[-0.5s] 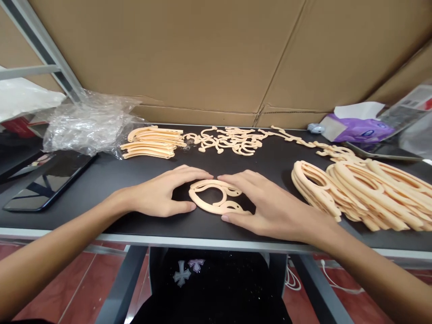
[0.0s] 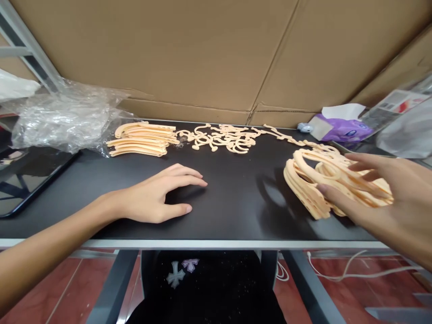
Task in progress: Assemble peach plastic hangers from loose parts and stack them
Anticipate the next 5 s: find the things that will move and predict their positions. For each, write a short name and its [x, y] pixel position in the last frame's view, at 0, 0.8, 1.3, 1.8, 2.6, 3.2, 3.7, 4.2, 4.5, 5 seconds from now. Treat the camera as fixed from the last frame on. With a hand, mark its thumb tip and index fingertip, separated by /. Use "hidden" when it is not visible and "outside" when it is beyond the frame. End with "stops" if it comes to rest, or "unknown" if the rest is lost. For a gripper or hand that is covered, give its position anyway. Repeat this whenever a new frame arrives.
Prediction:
folded peach hanger: [334, 176] [323, 175] [319, 182] stops
peach hanger arm: hidden hidden hidden hidden hidden [162, 162] [155, 180] [162, 186] [163, 187] [159, 190]
peach hanger hook: hidden hidden hidden hidden hidden [190, 153] [190, 153] [190, 153] [186, 152] [182, 157]
left hand: [188, 205]/[206, 187] [188, 206]/[205, 190] [189, 206]/[206, 191] [190, 204]/[205, 190] [149, 159]/[160, 149] [166, 160]/[167, 165] [176, 168]/[172, 168] [185, 177]/[183, 178] [186, 177]/[184, 178] [188, 177]/[186, 170]
right hand: [330, 183]/[345, 157] [293, 161]/[290, 157] [280, 165]/[283, 172] [250, 151]/[249, 155] [204, 156]/[200, 150] [197, 162]/[200, 162] [205, 167]/[196, 171] [198, 170]/[205, 175] [201, 169]/[206, 172] [199, 165]/[199, 168]

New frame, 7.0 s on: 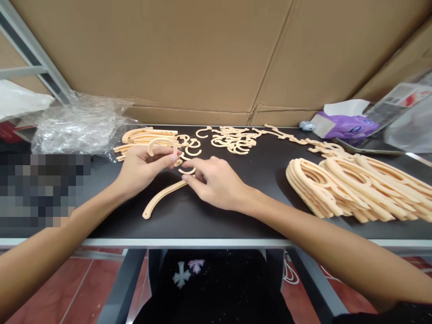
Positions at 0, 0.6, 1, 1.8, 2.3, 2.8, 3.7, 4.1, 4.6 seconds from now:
peach hanger arm: [167, 190] [200, 185] [204, 183] [210, 146] [213, 153] [211, 157] [205, 171] stops
peach hanger hook: [163, 145] [166, 146] [167, 147] [171, 152] [173, 155] [173, 175] [175, 179] stops
left hand: [181, 158]/[178, 162] [182, 160]/[179, 165] [183, 162]/[181, 163] [187, 170]/[187, 170] [188, 171]/[186, 173] [188, 179]/[190, 182] stops
right hand: [184, 178]/[179, 172] [186, 196]/[184, 191] [199, 191]/[192, 186] [216, 132]/[208, 143] [197, 156]/[201, 166] [202, 161]/[200, 166] [199, 171]/[194, 175] [200, 170]/[194, 175] [198, 171]/[197, 176]

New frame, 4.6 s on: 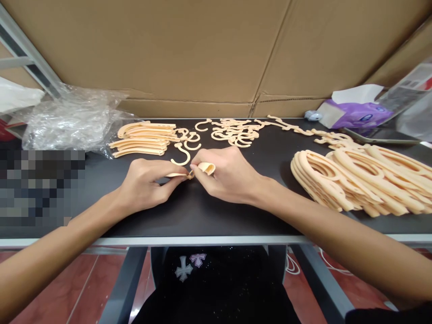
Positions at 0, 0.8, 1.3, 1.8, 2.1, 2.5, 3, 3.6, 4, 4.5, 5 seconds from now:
peach hanger arm: [204, 168] [208, 145] [210, 140] [169, 138] [138, 143] [92, 149] [106, 150] hidden hidden hidden [127, 160]
peach hanger hook: [175, 176] [174, 168] [186, 182] [183, 163] [182, 152] [147, 119] [161, 132] [170, 138] [173, 137] [178, 139] [185, 165]
peach hanger arm: hidden hidden hidden hidden hidden hidden [173, 178] [199, 148] [204, 146] [217, 136] [218, 140]
left hand: [184, 175]/[190, 179] [187, 172]/[187, 175] [188, 182]/[202, 166] [182, 173]/[185, 162] [176, 160]/[173, 161] [155, 140]/[149, 143] [167, 149]/[159, 154] [176, 162]/[170, 165] [182, 167]/[180, 167] [177, 163]/[183, 164] [174, 166]/[185, 164]
right hand: [197, 166]/[196, 172] [200, 152]/[203, 160] [198, 145]/[199, 150] [191, 154]/[187, 160] [182, 172]/[175, 165] [161, 173]/[156, 165] [181, 184]/[184, 180] [204, 136]/[201, 143] [182, 164]/[183, 165] [205, 145]/[203, 146] [202, 147]/[199, 149]

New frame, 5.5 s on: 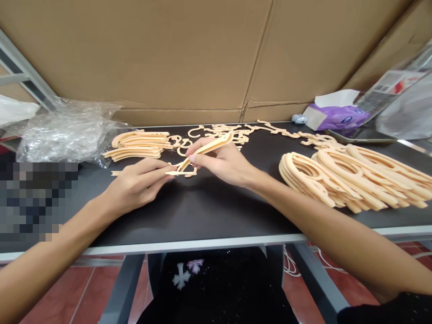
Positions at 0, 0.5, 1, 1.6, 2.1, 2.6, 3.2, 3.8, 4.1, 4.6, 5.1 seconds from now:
peach hanger arm: [119, 173] [122, 169] hidden hidden hidden [110, 153] hidden hidden hidden [120, 202] [120, 201]
peach hanger hook: [180, 173] [183, 174] [177, 165] [164, 157] [115, 107] [133, 115] [185, 152] [188, 171] [188, 173] [186, 175] [183, 175]
peach hanger arm: [209, 148] [207, 151] [209, 152] [207, 146] [184, 142] [188, 150] [215, 194] [218, 200] stops
left hand: [169, 178]/[179, 176] [170, 180]/[181, 179] [173, 176]/[178, 177] [172, 170]/[176, 169] [145, 144]/[148, 146] [153, 149]/[155, 153] [184, 182]/[185, 182] [182, 186]/[183, 188] [183, 189]/[186, 190] [185, 197]/[199, 195] [186, 198]/[191, 199]
right hand: [191, 158]/[188, 160] [193, 162]/[187, 165] [191, 160]/[190, 164] [190, 154]/[191, 157] [214, 123]/[210, 135] [206, 150]/[199, 147] [237, 139]/[231, 142] [237, 149]/[231, 152] [234, 148]/[231, 153] [228, 143]/[223, 150] [278, 132]/[275, 130]

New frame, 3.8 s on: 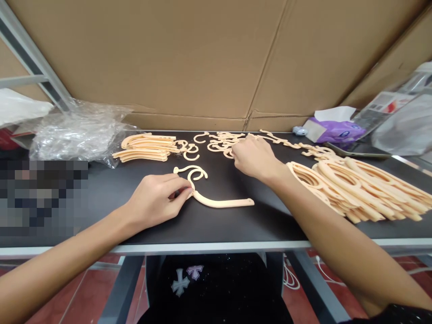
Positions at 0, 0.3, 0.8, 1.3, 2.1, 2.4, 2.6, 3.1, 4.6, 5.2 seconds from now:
peach hanger arm: hidden hidden [131, 201] [131, 199] [147, 204] [154, 205] [158, 206] [131, 204] [130, 193] [131, 193]
peach hanger hook: [196, 175] [195, 176] [194, 178] [191, 178] [191, 174] [189, 172] [186, 170] [178, 166] [155, 157] [155, 156]
peach hanger arm: [223, 203] [224, 205] [224, 205] [223, 202] [220, 200] [213, 198] [213, 198] [224, 189] [216, 188] [217, 188]
notched peach hanger end piece: hidden hidden hidden [275, 139] [258, 111] [240, 137] [232, 150] [236, 155] [230, 187] [231, 187]
left hand: [190, 188]/[191, 191] [191, 191]/[193, 193] [192, 200]/[205, 198] [193, 200]/[197, 201] [188, 196]/[196, 195] [181, 185]/[188, 179] [198, 166]/[201, 165] [224, 189]/[216, 192] [204, 188]/[208, 193] [204, 188]/[208, 194]
right hand: [242, 155]/[236, 158] [239, 155]/[235, 159] [234, 150]/[228, 156] [280, 141]/[277, 140] [272, 103]/[267, 108] [255, 113]/[243, 126] [238, 126]/[231, 137] [224, 153]/[225, 156] [232, 185]/[230, 192] [233, 183]/[229, 192]

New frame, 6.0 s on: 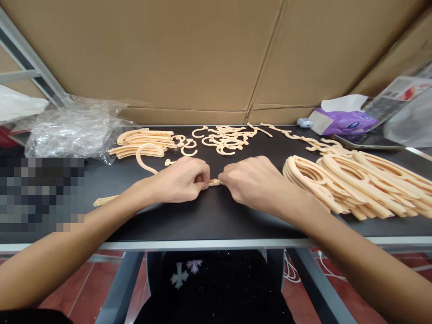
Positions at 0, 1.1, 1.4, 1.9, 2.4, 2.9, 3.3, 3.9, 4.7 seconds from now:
peach hanger arm: [111, 200] [131, 198] [135, 196] [132, 195] [132, 195] [145, 198] [147, 192] [150, 186] [156, 184]
peach hanger hook: [148, 153] [168, 165] [173, 170] [173, 172] [173, 174] [174, 174] [170, 170] [170, 165] [185, 165]
peach hanger arm: [210, 183] [219, 192] [223, 193] [211, 199] [211, 199] [222, 193] [231, 187] [229, 180] [227, 169]
notched peach hanger end piece: [218, 182] [249, 179] [252, 184] [257, 189] [257, 189] [261, 187] [252, 179] [266, 188] [256, 159]
notched peach hanger end piece: hidden [270, 126] [263, 130] [261, 112] [178, 125] [168, 124] [171, 125] [130, 103] [121, 190]
left hand: [198, 183]/[203, 189] [220, 192]/[218, 195] [224, 193]/[222, 195] [222, 177]/[219, 179] [184, 117]/[186, 143] [165, 120]/[169, 131] [170, 122]/[174, 129] [130, 91]/[143, 93] [131, 192]/[132, 194]
right hand: [230, 180]/[230, 188] [277, 133]/[275, 133] [269, 138]/[265, 136] [274, 126]/[267, 125] [197, 144]/[196, 155] [169, 190]/[187, 186] [174, 190]/[180, 190] [175, 185]/[181, 183] [180, 174]/[179, 180]

